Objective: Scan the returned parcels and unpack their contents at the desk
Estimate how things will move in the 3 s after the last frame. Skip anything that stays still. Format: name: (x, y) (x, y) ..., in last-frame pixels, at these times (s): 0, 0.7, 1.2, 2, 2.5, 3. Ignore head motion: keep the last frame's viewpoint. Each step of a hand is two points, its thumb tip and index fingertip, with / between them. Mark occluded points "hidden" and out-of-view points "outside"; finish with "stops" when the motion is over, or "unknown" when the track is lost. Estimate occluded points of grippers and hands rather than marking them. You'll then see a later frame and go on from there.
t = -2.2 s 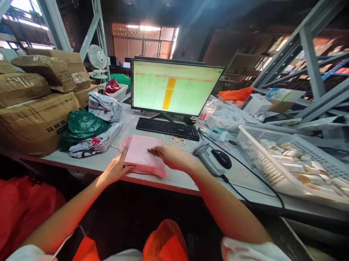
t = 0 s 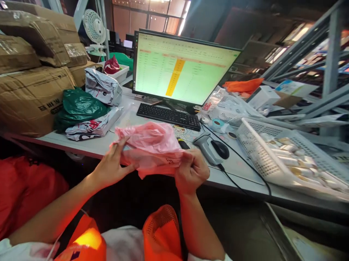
pink plastic mailer: (150, 147) (159, 130) outside outside stops
pale blue Sbeauty box: hidden (152, 147) (113, 118) (148, 121) (146, 145) (145, 147)
gray barcode scanner: (207, 149) (207, 149) (207, 149) (207, 149) (208, 136) (183, 122)
left hand: (136, 163)/(128, 136) (135, 156)/(146, 134) (113, 128)/(112, 127) (141, 130)/(134, 114) (132, 162)/(132, 142) (130, 162)/(132, 143)
right hand: (184, 151)/(179, 160) (169, 132)/(168, 139) outside (223, 144)/(227, 138) (205, 142)/(207, 143) (180, 129)/(188, 133)

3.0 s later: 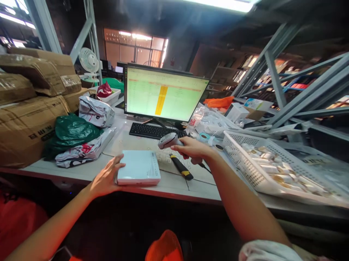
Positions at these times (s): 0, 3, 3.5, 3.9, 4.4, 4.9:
gray barcode scanner: (171, 141) (212, 166) (196, 159) (197, 156) (206, 141) (175, 140)
white mailer with red print: (96, 112) hidden hidden (140, 159) (143, 160) (140, 163)
right hand: (170, 148)/(177, 150) (299, 197)/(291, 194) (191, 159)/(199, 155) (193, 161)/(200, 160) (197, 145)/(204, 147) (182, 142)/(187, 135)

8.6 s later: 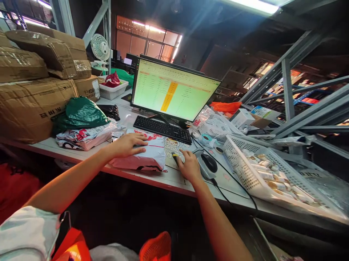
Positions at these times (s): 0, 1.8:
black and yellow utility knife: (177, 158) (172, 174)
white mailer with red print: (141, 152) (146, 180)
left hand: (146, 150)/(149, 146) (120, 194)/(121, 159)
right hand: (177, 156)/(178, 150) (145, 200)/(140, 192)

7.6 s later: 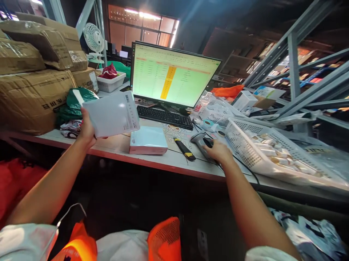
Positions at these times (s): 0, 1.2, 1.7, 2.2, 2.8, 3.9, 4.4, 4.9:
gray barcode scanner: (202, 144) (152, 126) (188, 131) (189, 133) (191, 115) (201, 149) stops
pale blue Sbeauty box: (148, 140) (148, 140) (148, 140) (148, 140) (148, 140) (151, 151) hidden hidden
pale blue product box: (112, 115) (113, 102) (141, 117) (142, 119) (144, 120) (149, 133) hidden hidden
white paper strip: (79, 98) (82, 101) (112, 94) (119, 98) (127, 101) (127, 120) hidden hidden
left hand: (79, 107)/(102, 107) (82, 107)/(106, 107) (121, 102)/(125, 106) unknown
right hand: (200, 144)/(207, 140) (157, 137)/(161, 135) (188, 141)/(192, 141) (190, 142)/(196, 143) (192, 125)/(196, 125) (164, 136)/(161, 131) unknown

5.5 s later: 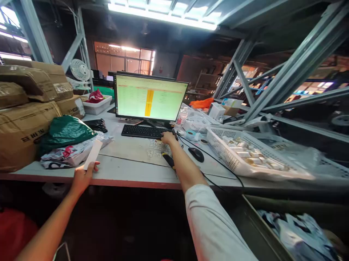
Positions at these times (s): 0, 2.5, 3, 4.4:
gray barcode scanner: (186, 161) (186, 161) (186, 161) (181, 150)
green plastic mailer: (65, 133) (142, 167) (132, 159) (133, 160)
left hand: (94, 163)/(98, 165) (123, 140)/(124, 143) (130, 167)/(129, 146) (146, 181)/(147, 169)
right hand: (163, 138)/(162, 135) (160, 149)/(157, 146) (145, 146)/(148, 151) (179, 156)/(184, 155)

